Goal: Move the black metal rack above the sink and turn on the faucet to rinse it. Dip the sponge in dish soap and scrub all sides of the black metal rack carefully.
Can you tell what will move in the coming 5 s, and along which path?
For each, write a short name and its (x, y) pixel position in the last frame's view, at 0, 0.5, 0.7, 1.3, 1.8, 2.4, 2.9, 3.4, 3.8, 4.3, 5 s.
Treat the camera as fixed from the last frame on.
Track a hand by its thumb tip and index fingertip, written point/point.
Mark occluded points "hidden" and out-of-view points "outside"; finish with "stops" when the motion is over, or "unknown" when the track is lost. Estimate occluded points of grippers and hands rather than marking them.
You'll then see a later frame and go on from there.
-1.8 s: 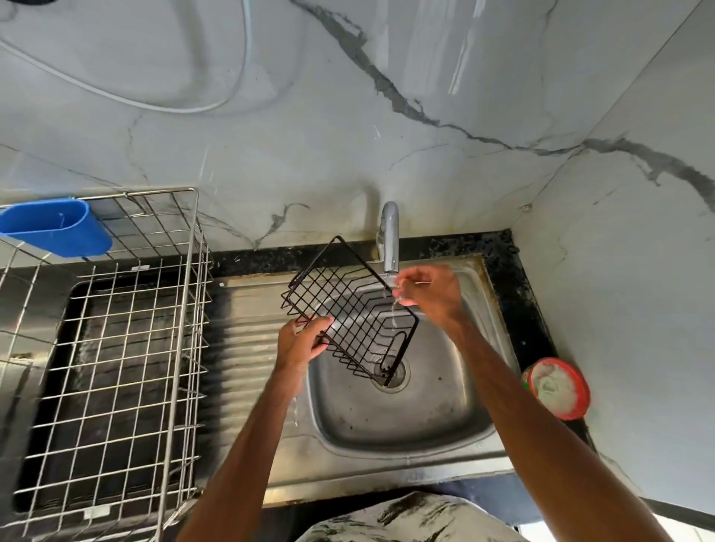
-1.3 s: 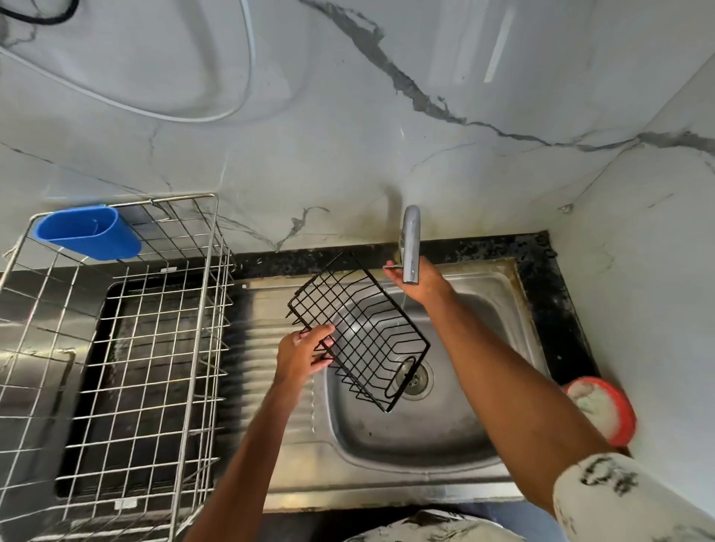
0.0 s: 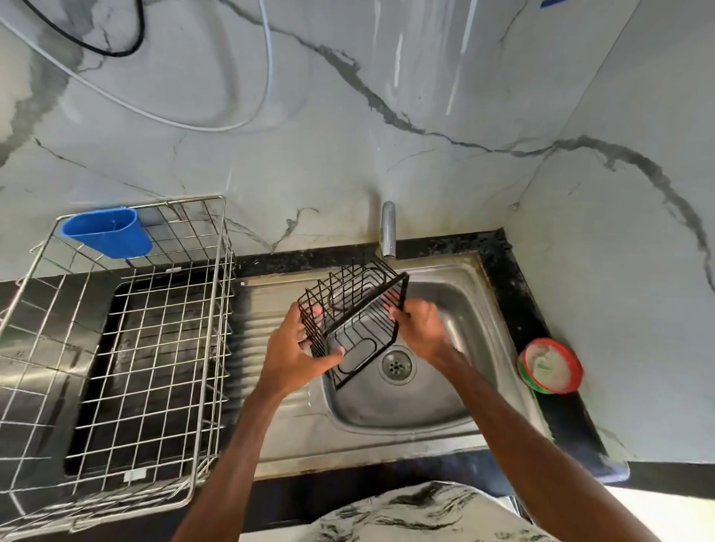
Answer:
black wire rack: (352, 320) (404, 304) (409, 306) (451, 331) (462, 328) (456, 334) (456, 336) (440, 342) (452, 343) (442, 341) (443, 345)
left hand: (350, 355)/(313, 315) (395, 347)/(369, 292) (421, 328)/(382, 287) (460, 291)/(451, 313) (403, 286)/(398, 283) (417, 307)/(411, 299) (431, 308)/(414, 311) (432, 314)/(406, 315) (436, 320)/(416, 323) (422, 316)/(394, 324) (425, 319)/(400, 327)
right hand: (396, 307)/(397, 315) (442, 306)/(436, 306) (428, 301)/(437, 288) (480, 287)/(453, 299) (497, 258)/(495, 274) (489, 262)/(491, 278) (480, 266)/(479, 279) (482, 290)/(473, 287) (549, 359)/(549, 349) (527, 380)/(540, 366) (527, 371)/(538, 354)

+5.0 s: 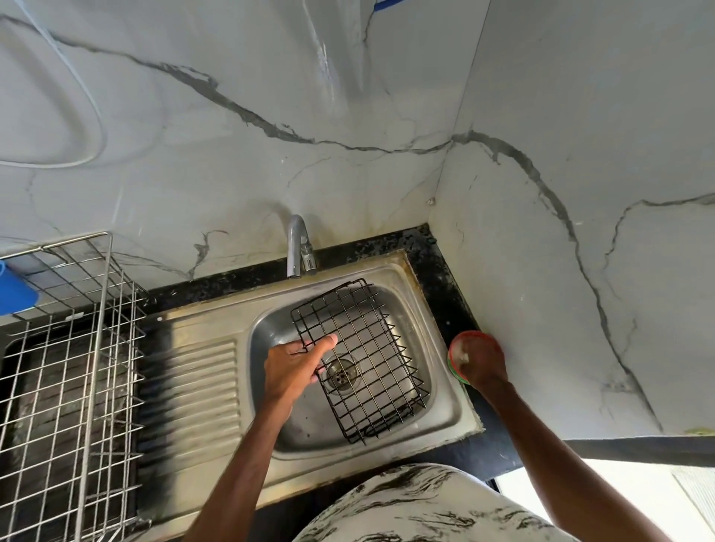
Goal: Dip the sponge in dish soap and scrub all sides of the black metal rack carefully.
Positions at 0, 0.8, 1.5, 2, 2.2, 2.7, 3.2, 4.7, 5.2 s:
pale green sponge: (463, 355) (482, 361) (481, 347) (482, 341) (481, 340) (420, 327) (406, 320) (327, 329) (347, 304)
left hand: (335, 337)/(318, 346) (343, 335)/(326, 344) (344, 338)/(326, 345) (342, 339)/(326, 345) (340, 340)/(322, 345) (341, 335)/(324, 341) (336, 332)/(320, 340) (365, 363)/(329, 315) (366, 367)/(327, 309)
right hand: (457, 364)/(468, 345) (473, 352)/(487, 354) (476, 358)/(479, 348) (475, 352)/(481, 344) (475, 349)/(483, 338) (412, 320)/(406, 318) (385, 320)/(385, 324) (358, 334)/(312, 322) (364, 303)/(339, 297)

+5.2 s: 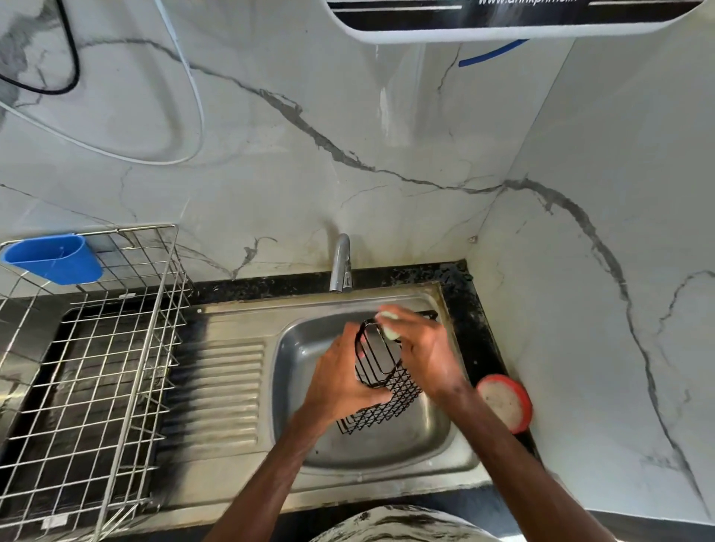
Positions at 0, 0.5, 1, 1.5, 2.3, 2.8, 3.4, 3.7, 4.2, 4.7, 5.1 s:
black wire rack: (383, 372) (381, 364) (386, 357) (387, 356) (373, 368) (375, 376) (375, 370) (373, 365) (380, 371) (364, 366) (382, 382)
pale green sponge: (389, 326) (396, 318) (433, 303) (378, 332) (423, 324) (365, 308) (422, 325) (418, 324) (421, 308) (408, 321) (402, 313)
left hand: (395, 391)/(364, 328) (390, 385)/(362, 316) (384, 385)/(356, 329) (395, 374)/(359, 325) (375, 373)/(343, 320) (394, 383)/(361, 320) (383, 377)/(347, 307) (374, 377)/(339, 311) (384, 389)/(348, 317) (365, 370)/(328, 316) (374, 362)/(340, 338)
right hand: (405, 328)/(379, 318) (419, 324)/(389, 305) (452, 321)/(428, 297) (394, 346)/(366, 334) (443, 345)/(412, 319) (386, 324)/(358, 312) (444, 343)/(415, 321) (448, 343)/(417, 318) (437, 316)/(416, 296) (430, 328)/(404, 306) (414, 329)/(394, 301)

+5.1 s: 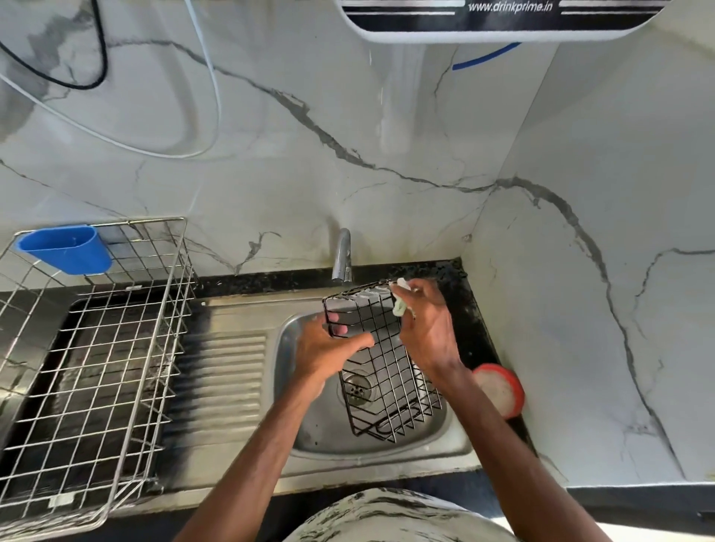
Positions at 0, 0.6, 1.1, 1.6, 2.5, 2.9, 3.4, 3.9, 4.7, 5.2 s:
black wire rack: (382, 361) (376, 366) (371, 366) (372, 365) (375, 362) (375, 357) (370, 355) (372, 356) (363, 336) (373, 346)
pale green sponge: (401, 297) (375, 300) (357, 322) (369, 306) (391, 293) (389, 287) (382, 307) (390, 304) (375, 290) (354, 316)
left hand: (375, 341)/(343, 321) (379, 332)/(346, 325) (367, 337)/(341, 339) (362, 339)/(341, 344) (359, 337)/(338, 341) (358, 334)/(338, 337) (355, 332)/(337, 337) (351, 333)/(334, 334) (345, 305)/(329, 310) (340, 308)/(334, 315)
right hand: (412, 313)/(394, 286) (384, 309)/(375, 282) (376, 330)/(352, 316) (383, 316)/(366, 303) (410, 294)/(395, 279) (409, 293)/(393, 276) (396, 314)/(383, 295) (390, 307)/(387, 292) (387, 303)/(378, 287) (376, 326)/(347, 319)

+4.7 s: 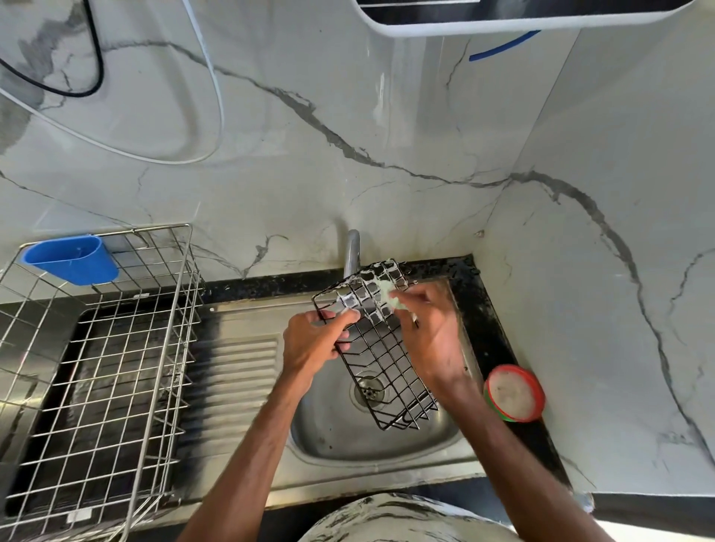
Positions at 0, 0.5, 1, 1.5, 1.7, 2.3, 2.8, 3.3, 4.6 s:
black wire rack: (379, 344) (390, 354) (388, 355) (384, 350) (384, 351) (401, 366) (398, 365) (399, 370) (405, 366)
pale green sponge: (390, 296) (369, 325) (397, 320) (394, 323) (410, 316) (411, 280) (417, 307) (433, 328) (429, 307)
left hand: (359, 312)/(342, 318) (354, 316)/(348, 323) (351, 315)/(347, 322) (351, 311)/(346, 319) (353, 310)/(349, 318) (364, 317)/(358, 321) (363, 321)/(356, 325) (357, 321)/(354, 328) (363, 332)/(360, 341)
right hand: (403, 309)/(392, 293) (392, 334)/(362, 328) (427, 329)/(401, 322) (424, 338)/(396, 329) (432, 339)/(409, 322) (439, 298)/(413, 275) (438, 317)/(418, 301) (449, 344)/(440, 319) (432, 312)/(426, 290)

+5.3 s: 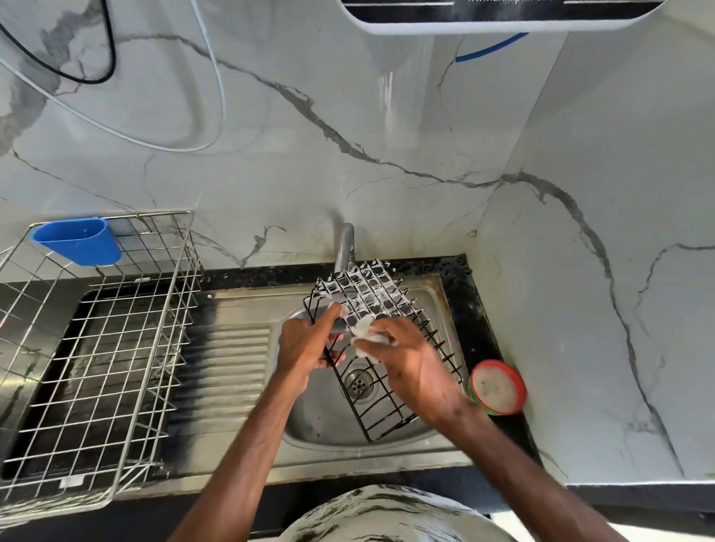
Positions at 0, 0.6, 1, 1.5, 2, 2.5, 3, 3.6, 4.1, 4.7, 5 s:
pale green sponge: (368, 334) (383, 333) (360, 358) (414, 311) (409, 338) (402, 345) (384, 349) (415, 330) (417, 336) (412, 347) (389, 372)
right hand: (384, 351)/(356, 344) (407, 350)/(377, 342) (382, 369)/(353, 361) (439, 332)/(412, 311) (422, 360)/(403, 343) (409, 354)/(398, 328) (399, 362)/(385, 348) (432, 330)/(423, 314) (435, 345)/(423, 334) (420, 355)/(408, 347) (398, 394)/(383, 384)

